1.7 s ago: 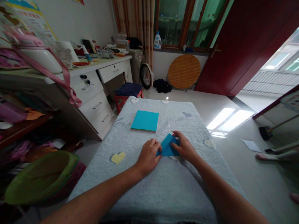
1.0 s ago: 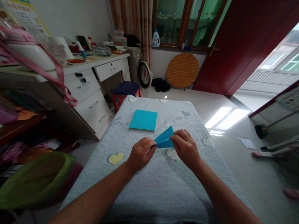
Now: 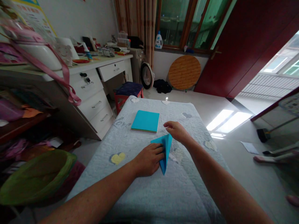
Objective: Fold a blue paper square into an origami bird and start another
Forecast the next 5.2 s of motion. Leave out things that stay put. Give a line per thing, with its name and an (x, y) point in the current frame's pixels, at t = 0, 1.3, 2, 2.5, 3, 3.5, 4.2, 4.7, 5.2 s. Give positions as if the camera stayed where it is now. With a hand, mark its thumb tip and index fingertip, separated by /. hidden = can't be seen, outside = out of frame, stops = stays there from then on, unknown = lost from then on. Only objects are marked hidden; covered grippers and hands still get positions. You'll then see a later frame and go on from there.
creased blue paper sheet: (164, 149) (163, 155) (161, 151) (159, 150) (162, 151) (168, 149) (161, 146) (163, 141) (158, 143)
stack of blue-topped paper squares: (146, 121) hidden (132, 118) stops
left hand: (160, 163)/(167, 159) (160, 164)/(164, 161) (157, 165)/(164, 161) (153, 165)/(161, 162) (158, 172)/(168, 155) (161, 157)/(168, 156) (161, 157)/(165, 155) (161, 156)/(169, 152) (157, 155)/(159, 155)

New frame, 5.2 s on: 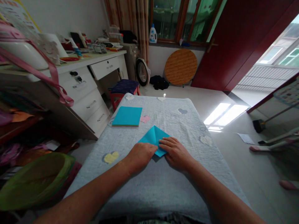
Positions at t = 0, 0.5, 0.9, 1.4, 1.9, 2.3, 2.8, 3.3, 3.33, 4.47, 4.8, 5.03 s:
left hand: (154, 152)/(157, 152) (152, 142)/(152, 139) (151, 141)/(153, 135) (149, 140)/(152, 136) (148, 140)/(151, 138) (147, 141)/(153, 136) stops
right hand: (166, 153)/(157, 147) (163, 142)/(163, 143) (164, 140)/(163, 134) (165, 138)/(163, 136) (164, 138)/(163, 138) (164, 138)/(163, 138) (164, 138)/(162, 137) (164, 138)/(162, 138) (164, 138)/(163, 138) (164, 138)/(162, 138) (161, 139)/(158, 138) (153, 147)/(150, 141)

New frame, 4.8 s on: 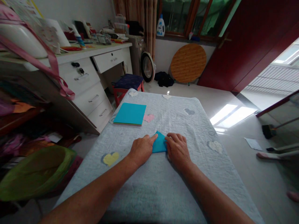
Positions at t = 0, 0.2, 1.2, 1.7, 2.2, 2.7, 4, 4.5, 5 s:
left hand: (151, 142)/(157, 135) (152, 142)/(157, 136) (154, 148)/(159, 144) (155, 152)/(160, 147) (155, 152)/(158, 151) (155, 156)/(161, 150) (149, 162)/(155, 150) (160, 183)/(159, 154) (158, 177)/(160, 156)
right hand: (166, 142)/(163, 141) (157, 150)/(154, 143) (156, 152)/(153, 142) (157, 153)/(154, 143) (158, 153)/(154, 143) (160, 154)/(155, 142) (152, 169)/(149, 150) (163, 170)/(159, 149) (181, 160)/(178, 146)

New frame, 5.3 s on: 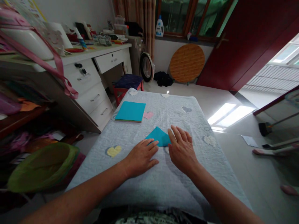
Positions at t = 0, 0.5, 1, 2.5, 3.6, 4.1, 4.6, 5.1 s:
left hand: (157, 162)/(159, 150) (156, 158)/(162, 145) (153, 154)/(159, 149) (149, 147)/(147, 137) (144, 146)/(154, 141) (146, 151)/(149, 152) (151, 142)/(151, 136) (146, 138)/(150, 132)
right hand: (169, 144)/(166, 132) (162, 153)/(157, 140) (160, 165)/(162, 145) (169, 142)/(166, 131) (168, 149)/(161, 146) (171, 148)/(161, 144) (169, 139)/(166, 140) (169, 136)/(170, 132)

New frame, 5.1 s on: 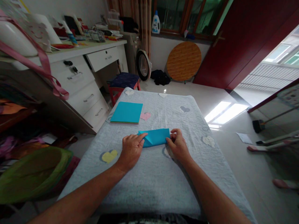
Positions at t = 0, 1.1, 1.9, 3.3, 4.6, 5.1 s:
left hand: (144, 141)/(148, 134) (142, 143)/(146, 140) (156, 158)/(158, 143) (155, 158)/(157, 143) (146, 151)/(151, 148) (150, 169)/(151, 147)
right hand: (168, 138)/(169, 134) (165, 138)/(161, 136) (164, 139)/(161, 135) (156, 151)/(152, 141) (152, 157)/(150, 144) (153, 157)/(151, 144)

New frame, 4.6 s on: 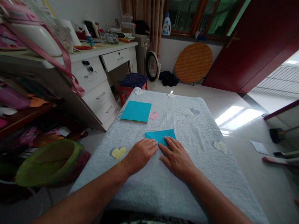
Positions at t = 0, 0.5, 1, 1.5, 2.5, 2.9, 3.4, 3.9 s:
creased blue paper sheet: (160, 137) (160, 137) (160, 138) (160, 138) (169, 137) stops
left hand: (155, 151)/(159, 148) (158, 169)/(160, 147) (151, 166)/(151, 148) (150, 163)/(147, 149) (169, 166)/(170, 148) (165, 160)/(165, 145) (159, 158)/(158, 147) (163, 143)/(159, 127)
right hand: (161, 157)/(159, 144) (161, 157)/(159, 144) (172, 158)/(171, 144) (176, 138)/(176, 129) (180, 134)/(180, 127) (166, 155)/(164, 146) (183, 154)/(181, 146) (178, 142)/(180, 126)

